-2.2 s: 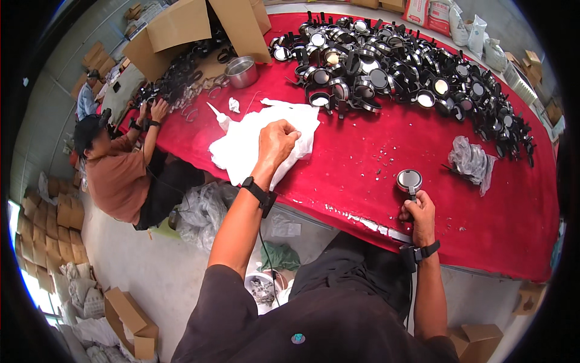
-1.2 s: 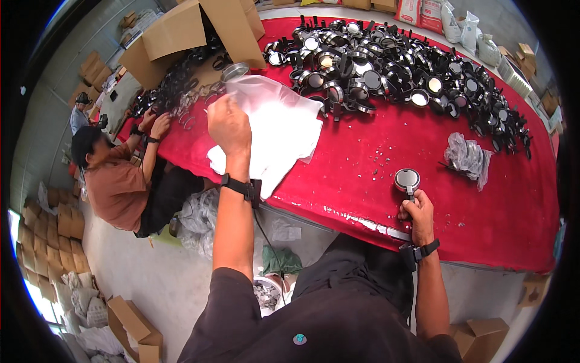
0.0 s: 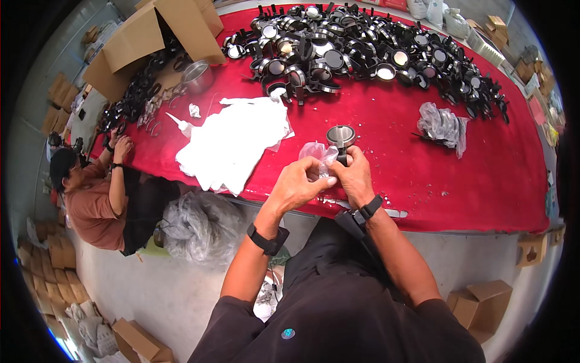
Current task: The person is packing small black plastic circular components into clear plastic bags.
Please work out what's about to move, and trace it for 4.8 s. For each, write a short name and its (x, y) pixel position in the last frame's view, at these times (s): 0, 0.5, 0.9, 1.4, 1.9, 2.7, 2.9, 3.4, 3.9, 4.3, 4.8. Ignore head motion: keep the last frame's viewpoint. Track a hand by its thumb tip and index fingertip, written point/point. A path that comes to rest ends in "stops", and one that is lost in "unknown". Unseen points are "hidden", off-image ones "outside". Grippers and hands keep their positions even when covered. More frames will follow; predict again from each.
black round lid with handle and silver top: (341, 137) (359, 136) (350, 172) (344, 170) (354, 144) (358, 152) (372, 147) (422, 112) (423, 114) stops
clear plastic bag: (316, 158) (328, 166) (329, 159) (343, 164) (351, 145) (358, 150) (371, 147) (420, 110) (422, 113) stops
black round lid with handle and silver top: (324, 88) (324, 88) (324, 88) (324, 88) (324, 88) (324, 88) (324, 88) (324, 88) (324, 88) (319, 86) (352, 137)
left hand: (326, 174)/(322, 173) (321, 164)/(320, 167) (328, 164)/(323, 165) (330, 170)/(329, 171) (344, 174)/(342, 181) (354, 185)/(353, 179) (368, 192)/(370, 178) (339, 177)/(332, 164) (338, 177)/(332, 168) (338, 176)/(331, 171) (339, 172)/(328, 146)
right hand: (327, 161)/(335, 151) (346, 159)/(354, 152) (370, 180)/(357, 160) (356, 181)/(355, 147) (353, 175)/(374, 145) (364, 170)/(373, 148) (375, 155)/(381, 153) (416, 112)/(424, 98) (417, 110)/(419, 93) (331, 99)/(328, 84) (368, 146)/(369, 142)

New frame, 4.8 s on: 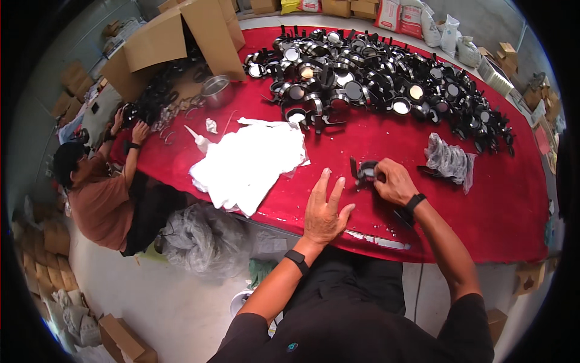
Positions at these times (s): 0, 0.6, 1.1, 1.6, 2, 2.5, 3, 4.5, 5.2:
black round lid with handle and silver top: (366, 172) (354, 174) (373, 180) (392, 194) (382, 180) (369, 172) (360, 175) (368, 193) (371, 196)
clear plastic bag: hidden hidden hidden (269, 145) (313, 153) (339, 189) (343, 203) (365, 197) (369, 200)
left hand: (350, 203)/(342, 179) (352, 200)/(351, 192) (355, 221)/(353, 210) (273, 159)/(267, 156) (300, 171)/(297, 169) (334, 201)/(329, 193) (344, 194)/(343, 200) (366, 217)/(362, 217) (363, 226)/(355, 221)
right hand: (379, 180)/(380, 176) (378, 181)/(386, 157) (364, 202)/(354, 190) (382, 214)/(376, 206) (371, 198)/(366, 191) (347, 194)/(352, 189) (340, 205)/(346, 191) (351, 218)/(353, 209) (359, 230)/(356, 218)

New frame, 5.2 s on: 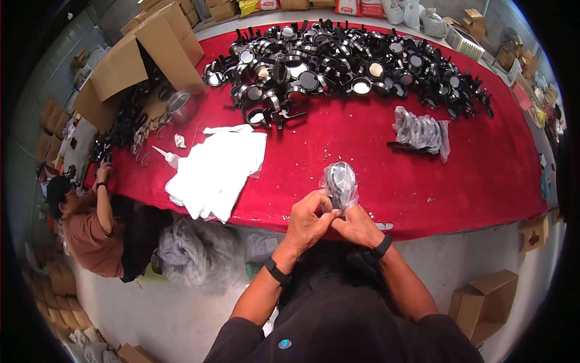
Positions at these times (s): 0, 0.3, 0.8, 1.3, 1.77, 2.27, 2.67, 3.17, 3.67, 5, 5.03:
black round lid with handle and silver top: (340, 181) (323, 172) (373, 134) (397, 127) stops
clear plastic bag: (340, 185) (326, 176) (372, 135) (395, 126) stops
black round lid with handle and steel rim: hidden hidden hidden hidden hidden (286, 118) (353, 154) (377, 175) (379, 167) (334, 150) (335, 151)
clear plastic bag: hidden hidden hidden hidden hidden hidden hidden (243, 147) (245, 147) (295, 153) (298, 154)
left hand: (338, 212)/(328, 208) (324, 199)/(322, 197) (326, 200)/(318, 180) (322, 198)/(315, 192) (325, 197)/(318, 192) (320, 196)/(314, 194) (303, 184)/(296, 175) (253, 162)/(248, 165) (254, 160)/(250, 161) (278, 161)/(284, 156) (279, 163)/(286, 156)
right hand: (335, 217)/(331, 205) (343, 198)/(354, 183) (382, 130)/(382, 116) (397, 115)/(398, 110) (360, 106)/(361, 98) (302, 127)/(302, 115) (360, 159)/(366, 144) (381, 189)/(389, 172) (374, 180)/(376, 176) (322, 155)/(315, 151) (320, 156)/(315, 151)

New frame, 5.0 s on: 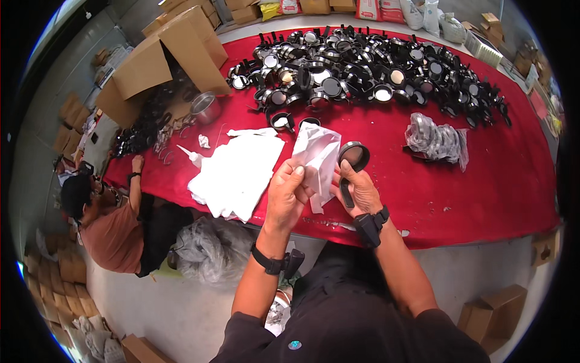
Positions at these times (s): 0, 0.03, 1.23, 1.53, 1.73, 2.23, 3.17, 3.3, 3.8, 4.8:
black round lid with handle and steel rim: (353, 157) (355, 157) (370, 167) (379, 186) (363, 196) (362, 190) (362, 188) (361, 190) (367, 172) (367, 171)
clear plastic bag: (316, 159) (318, 159) (335, 187) (336, 180) (351, 173) (353, 177) (359, 183) (359, 186) (365, 175) (364, 168)
left hand: (299, 165)/(306, 161) (301, 167)/(307, 161) (324, 181)/(324, 185) (326, 177)/(323, 184) (342, 184)/(339, 186) (351, 198)/(350, 194) (359, 205)/(356, 200) (358, 207)/(355, 202) (351, 197)/(355, 201) (364, 201)/(362, 195)
right hand: (342, 161)/(336, 157) (340, 162)/(335, 157) (356, 175)/(364, 163) (373, 190)/(378, 168) (364, 198)/(376, 159) (369, 198)/(370, 164) (357, 205)/(375, 174) (357, 206)/(376, 175) (360, 191)/(366, 180) (366, 182)/(371, 188)

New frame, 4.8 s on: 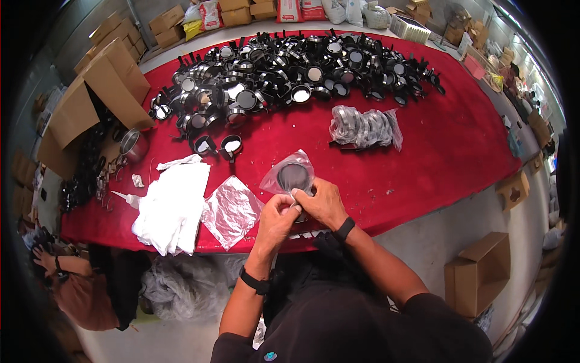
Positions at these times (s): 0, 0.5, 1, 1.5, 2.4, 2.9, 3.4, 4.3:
black round lid with handle and steel rim: (294, 177) (337, 112) hidden hidden (347, 129) stops
clear plastic bag: (289, 175) (335, 113) hidden hidden (346, 123) stops
black round lid with handle and silver top: (231, 146) (231, 146) (231, 146) (231, 146) (298, 178) (310, 175) (309, 184) (292, 180)
clear plastic bag: (231, 211) (231, 211) (231, 211) (231, 211) (241, 216) (235, 224) (235, 222) (272, 253)
left hand: (299, 207)/(296, 202) (257, 218)/(252, 210) (247, 221)/(244, 216) (249, 219)/(245, 217) (263, 237)/(252, 240) (271, 240)/(249, 229) (246, 234)/(244, 229) (265, 213)/(265, 209)
right hand: (295, 189)/(303, 192) (341, 111)/(345, 103) (334, 121)/(333, 116) (311, 115)/(310, 96) (324, 183)/(317, 177) (313, 196)/(323, 182) (315, 196)/(305, 194) (274, 205)/(284, 193)

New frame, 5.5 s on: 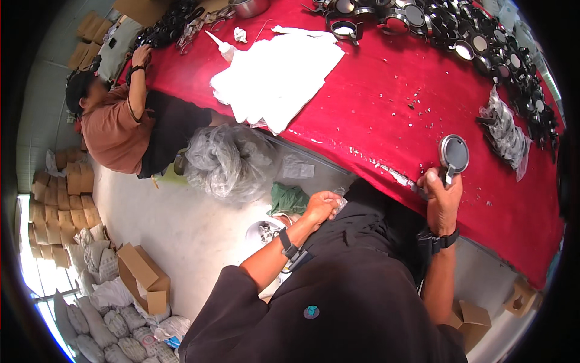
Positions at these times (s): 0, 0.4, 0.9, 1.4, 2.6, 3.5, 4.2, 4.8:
black round lid with handle and silver top: (454, 153) (390, 163) (438, 149) (490, 148) (452, 188) (466, 143) (453, 125) (477, 49)
clear plastic bag: (338, 205) (361, 198) (397, 174) (411, 163) (447, 168) (453, 142) (441, 134) (465, 53)
left hand: (340, 200)/(341, 199) (358, 188)/(364, 185) (370, 164)/(372, 157) (385, 164)/(375, 166) (432, 166)/(438, 156) (433, 166)/(436, 158) (435, 152)/(445, 139) (463, 65)/(457, 51)
right hand: (430, 173)/(436, 159) (377, 211)/(382, 162) (423, 184)/(424, 155) (458, 164)/(470, 152) (452, 203)/(463, 151) (434, 166)/(440, 147) (421, 158)/(424, 143) (470, 194)/(475, 193)

